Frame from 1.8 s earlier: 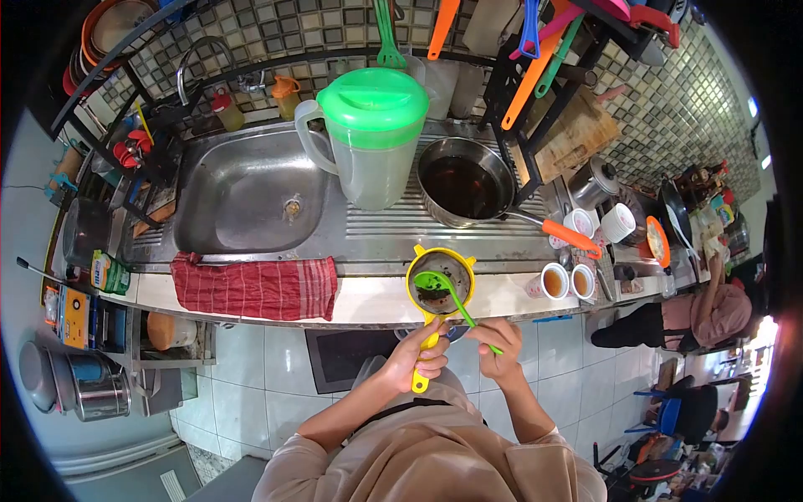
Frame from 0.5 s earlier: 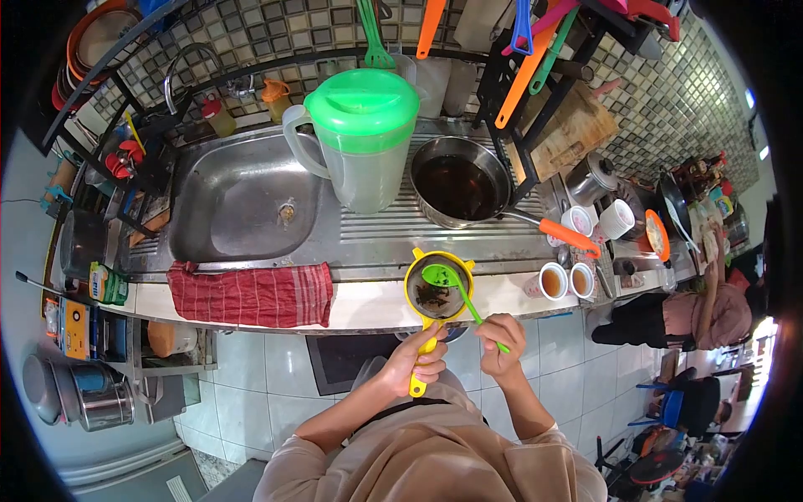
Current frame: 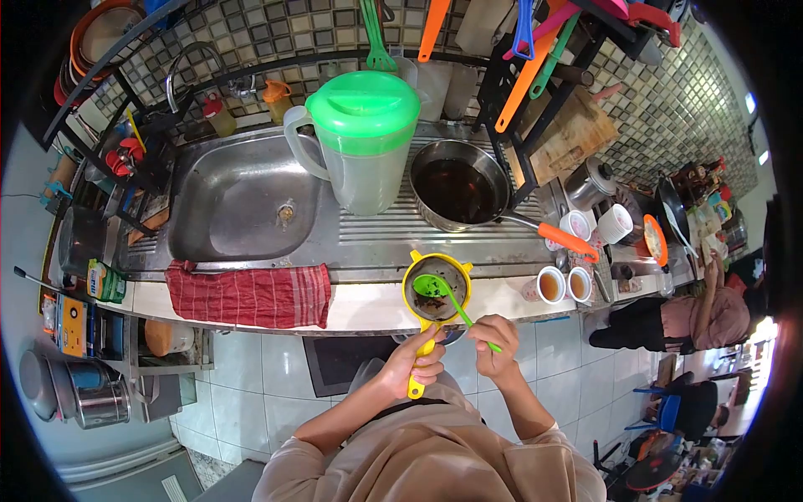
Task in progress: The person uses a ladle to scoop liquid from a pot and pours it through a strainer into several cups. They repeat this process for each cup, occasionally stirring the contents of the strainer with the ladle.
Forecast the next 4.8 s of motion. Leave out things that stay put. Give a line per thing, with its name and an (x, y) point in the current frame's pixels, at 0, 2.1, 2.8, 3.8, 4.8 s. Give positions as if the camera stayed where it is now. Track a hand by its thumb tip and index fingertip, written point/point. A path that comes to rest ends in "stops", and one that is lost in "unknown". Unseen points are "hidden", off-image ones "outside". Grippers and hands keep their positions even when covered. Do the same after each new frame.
green plastic ladle: (455, 302) (461, 303) (463, 295) (459, 285) (469, 291)
right hand: (470, 342)/(469, 331) (470, 354)/(471, 339) (489, 306)/(480, 308) (473, 285)/(471, 292) (493, 299)/(485, 302)

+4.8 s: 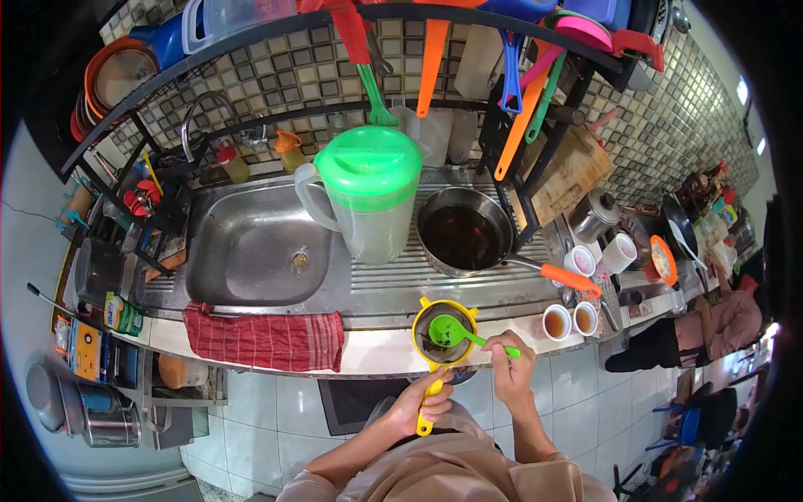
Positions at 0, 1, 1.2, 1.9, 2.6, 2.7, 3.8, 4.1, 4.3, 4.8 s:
green plastic ladle: (472, 338) (473, 341) (474, 338) (474, 337) (490, 328) (492, 329) (485, 267) (483, 266) (484, 265) (487, 258)
right hand: (494, 344)/(487, 346) (488, 355)/(485, 354) (492, 349)/(487, 351) (496, 345)/(489, 350) (529, 344)/(514, 346) (533, 340)/(518, 341) (495, 271)/(494, 270) (492, 271)/(492, 271) (494, 269)/(494, 269) (498, 261)/(498, 261)

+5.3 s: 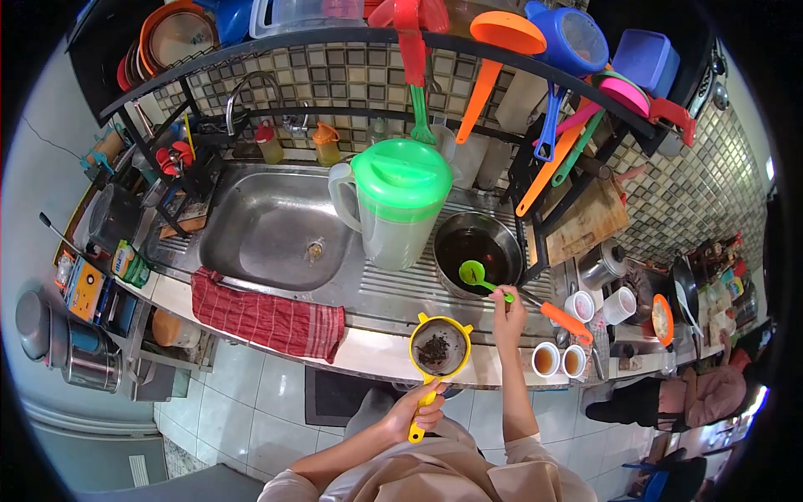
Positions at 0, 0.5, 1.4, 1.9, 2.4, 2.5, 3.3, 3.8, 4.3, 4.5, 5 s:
green plastic ladle: (486, 284) (491, 276) (490, 287) (490, 288) (500, 303) (500, 312) (487, 341) stops
right hand: (497, 291)/(497, 290) (500, 297)/(498, 295) (511, 293)/(508, 291) (513, 294)/(510, 292) (541, 315)/(532, 312) (545, 323)/(535, 320) (540, 339)/(525, 338) (540, 340)/(524, 339) (545, 341)/(528, 339) stops

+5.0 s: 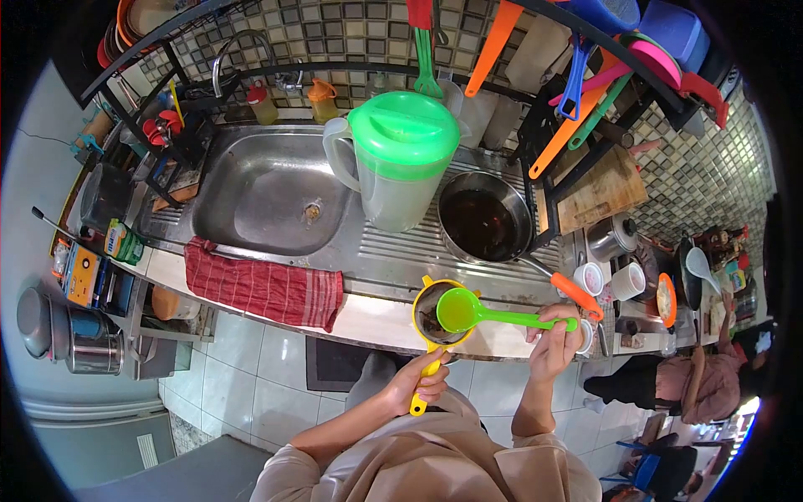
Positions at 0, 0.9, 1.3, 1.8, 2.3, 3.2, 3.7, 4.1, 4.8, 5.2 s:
green plastic ladle: (501, 316) (512, 315) (514, 319) (509, 314) (479, 320) (462, 329) (509, 242) (502, 256) (514, 287) (478, 317)
right hand: (564, 324)/(542, 318) (587, 335)/(565, 323) (595, 343)/(574, 329) (583, 364)/(562, 343) (523, 332)/(507, 327) (471, 375)/(477, 361) (522, 268)/(519, 264) (528, 253)/(524, 251) (570, 293)/(557, 290) (512, 316)/(505, 316)

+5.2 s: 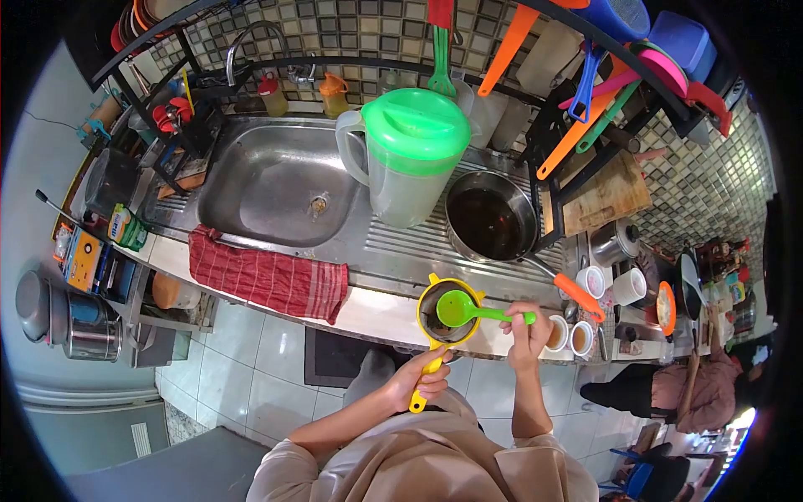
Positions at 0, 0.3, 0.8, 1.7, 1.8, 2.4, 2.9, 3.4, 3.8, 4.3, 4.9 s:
yellow mesh strainer: (447, 323) (446, 322) (447, 323) (446, 322) (448, 321) (462, 309) (454, 317) (447, 324) stops
green plastic ladle: (483, 312) (472, 311) (473, 324) (484, 319) (494, 315) (525, 308) (515, 306) (524, 247) (506, 256) (519, 262) (494, 306)
left hand: (442, 347)/(445, 362) (442, 347)/(444, 363) (442, 347)/(445, 363) (442, 347)/(446, 364) (443, 346)/(447, 364) (462, 344)/(463, 361) (455, 347)/(453, 363) (447, 350)/(445, 365) stops
right hand: (517, 313)/(509, 313) (494, 332)/(492, 326) (500, 348)/(493, 340) (509, 355)/(501, 344) (531, 357)/(515, 344) (581, 362)/(565, 340) (572, 353)/(557, 333) (544, 285)/(536, 275) (532, 268)/(526, 262) (560, 277)/(552, 269) (550, 332)/(526, 315)

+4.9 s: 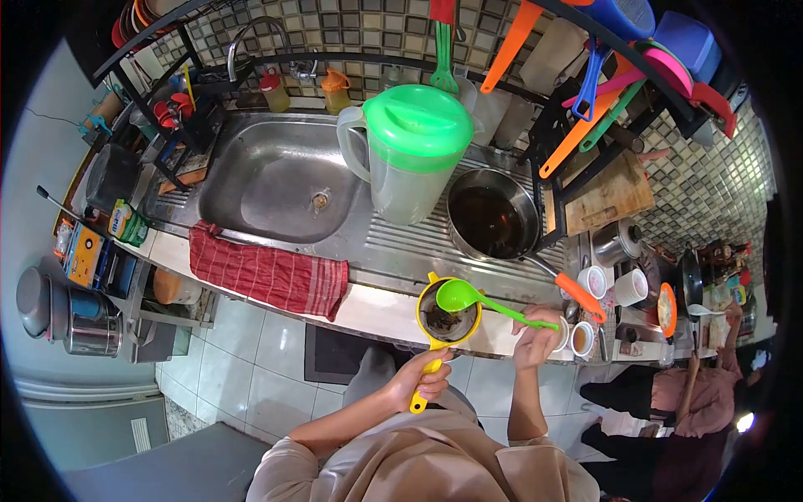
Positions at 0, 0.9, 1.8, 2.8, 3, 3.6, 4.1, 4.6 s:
green plastic ladle: (494, 305) (505, 254) (512, 252) (482, 301) (480, 308) (470, 311) stops
right hand: (551, 332)/(527, 315) (529, 266)/(526, 257) (549, 263)/(542, 257) (529, 311)/(512, 307) (522, 327)/(508, 320) (495, 327)/(490, 321) (496, 328)/(490, 323) (488, 329)/(485, 321)

